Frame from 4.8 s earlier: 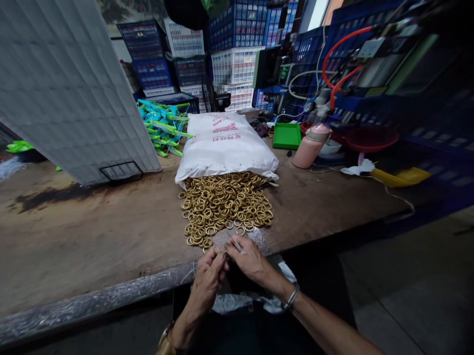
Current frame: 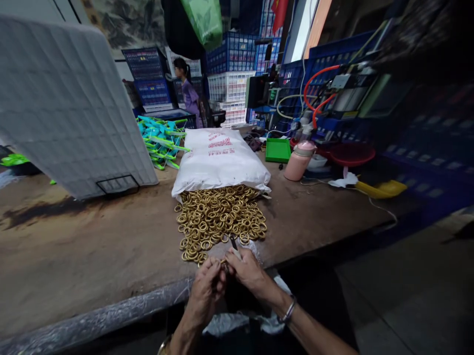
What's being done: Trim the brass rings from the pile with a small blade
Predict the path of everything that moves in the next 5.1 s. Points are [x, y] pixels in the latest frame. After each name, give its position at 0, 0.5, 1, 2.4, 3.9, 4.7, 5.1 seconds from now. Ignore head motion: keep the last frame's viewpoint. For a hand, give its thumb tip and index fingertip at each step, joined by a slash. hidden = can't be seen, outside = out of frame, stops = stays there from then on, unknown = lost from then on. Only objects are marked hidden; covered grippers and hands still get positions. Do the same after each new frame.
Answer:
small blade with white-wrapped handle: [236, 249] [226, 266] [226, 266] [231, 249] [234, 250] [225, 264] [232, 242]
handful of brass rings: [223, 263] [218, 263] [218, 269] [221, 254] [221, 260] [218, 268] [214, 270]
left hand: [221, 260]/[222, 271] [216, 261]/[215, 267] [217, 266]/[216, 275] [222, 254]/[223, 254] [218, 260]/[218, 270] [219, 264]/[219, 277] [214, 262]/[219, 269]
right hand: [226, 253]/[230, 268] [236, 277]/[223, 271] [238, 275]/[227, 269] [224, 251]/[226, 260] [227, 251]/[228, 262] [236, 270]/[227, 267] [240, 247]/[237, 239]

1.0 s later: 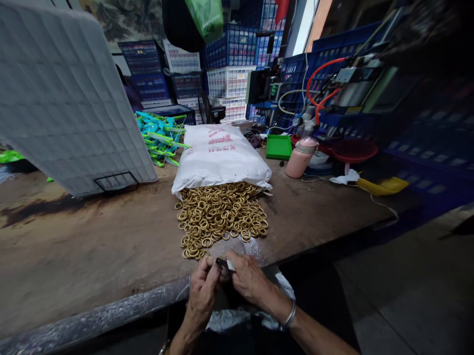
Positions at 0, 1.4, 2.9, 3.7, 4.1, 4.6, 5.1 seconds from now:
small blade with white-wrapped handle: [227, 264] [232, 247] [235, 248] [226, 262] [234, 240] [228, 242] [237, 247]
handful of brass rings: [220, 267] [223, 252] [223, 258] [220, 266] [215, 268] [219, 264] [223, 261]
left hand: [219, 264]/[218, 273] [224, 252]/[224, 252] [219, 258]/[220, 268] [221, 262]/[221, 275] [216, 260]/[221, 267] unknown
right hand: [240, 273]/[229, 267] [225, 249]/[228, 258] [228, 249]/[230, 260] [237, 267]/[229, 264] [241, 244]/[238, 236] [231, 252]/[231, 246] [227, 260]/[231, 264]

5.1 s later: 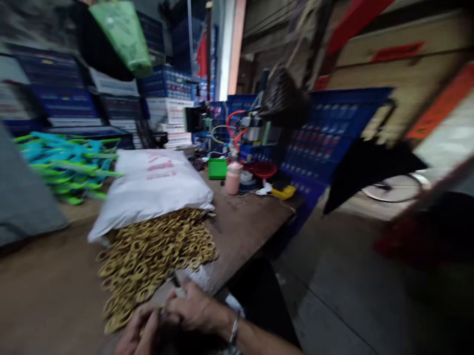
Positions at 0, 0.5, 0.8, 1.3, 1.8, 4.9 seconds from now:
small blade with white-wrapped handle: [179, 287] [177, 291] [177, 292] [175, 304] [172, 309] [172, 279]
handful of brass rings: [162, 314] [161, 316] [161, 313] [162, 311] [158, 321] [156, 301]
right hand: [167, 310]/[172, 313] [166, 302]/[172, 314] [167, 302]/[172, 310] [177, 308]/[173, 315] [186, 307]/[177, 305] [155, 290]/[161, 296]

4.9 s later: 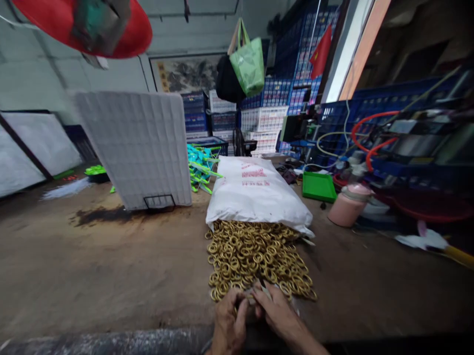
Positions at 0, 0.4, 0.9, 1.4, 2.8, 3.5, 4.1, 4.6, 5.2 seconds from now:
small blade with white-wrapped handle: [265, 289] [259, 292] [260, 290] [256, 305] [240, 285] [251, 293] [251, 302] [249, 297] [236, 297]
handful of brass rings: [250, 300] [244, 302] [248, 300] [248, 304] [215, 327] [235, 304] [240, 307] [224, 329] [200, 323]
left hand: [245, 300]/[249, 308] [248, 305]/[252, 310] [251, 300]/[251, 313] [247, 299]/[247, 313] [219, 300]/[221, 308] [240, 305]/[243, 313] [237, 301]/[238, 314] [227, 306]/[227, 317] [205, 299]/[208, 294]
right hand: [251, 289]/[253, 298] [248, 295]/[251, 306] [251, 295]/[249, 306] [259, 311]/[254, 313] [245, 291]/[241, 284] [240, 291]/[244, 308] [249, 303]/[247, 312] [258, 307]/[250, 299] [239, 301]/[236, 294]

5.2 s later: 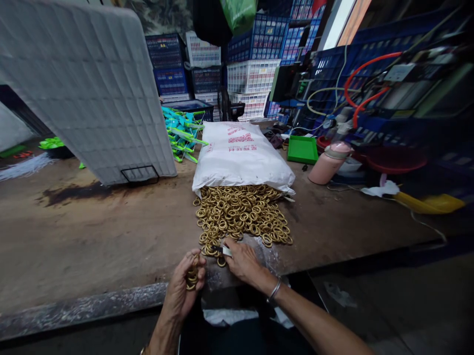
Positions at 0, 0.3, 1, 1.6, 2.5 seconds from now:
small blade with white-wrapped handle: [225, 250] [232, 245] [243, 248] stops
handful of brass rings: [193, 275] [197, 276] [229, 254] [231, 256] [225, 273]
left hand: [195, 257]/[198, 252] [200, 259]/[203, 256] [233, 250]/[234, 259] [232, 252]/[232, 263] [238, 268]/[236, 281]
right hand: [227, 253]/[225, 248] [238, 249]/[234, 244] [238, 247]/[238, 251] [234, 245]/[236, 254] [249, 255]/[241, 249]

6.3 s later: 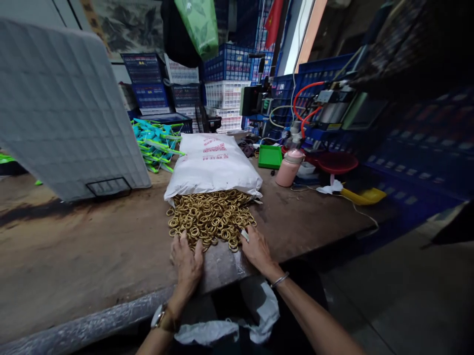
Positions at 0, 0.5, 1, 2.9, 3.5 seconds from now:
small blade with white-wrapped handle: [244, 234] [228, 237] [232, 206] [245, 219] [246, 248]
pile of brass rings: [212, 218] [212, 217] [213, 225] [211, 230] [208, 232]
left hand: [197, 241]/[186, 231] [207, 238]/[201, 227] [188, 212]/[182, 206] [180, 225]/[180, 217] [211, 294]/[213, 288]
right hand: [243, 235]/[244, 233] [230, 239]/[230, 226] [230, 205]/[229, 199] [242, 221]/[240, 217] [246, 252]/[244, 250]

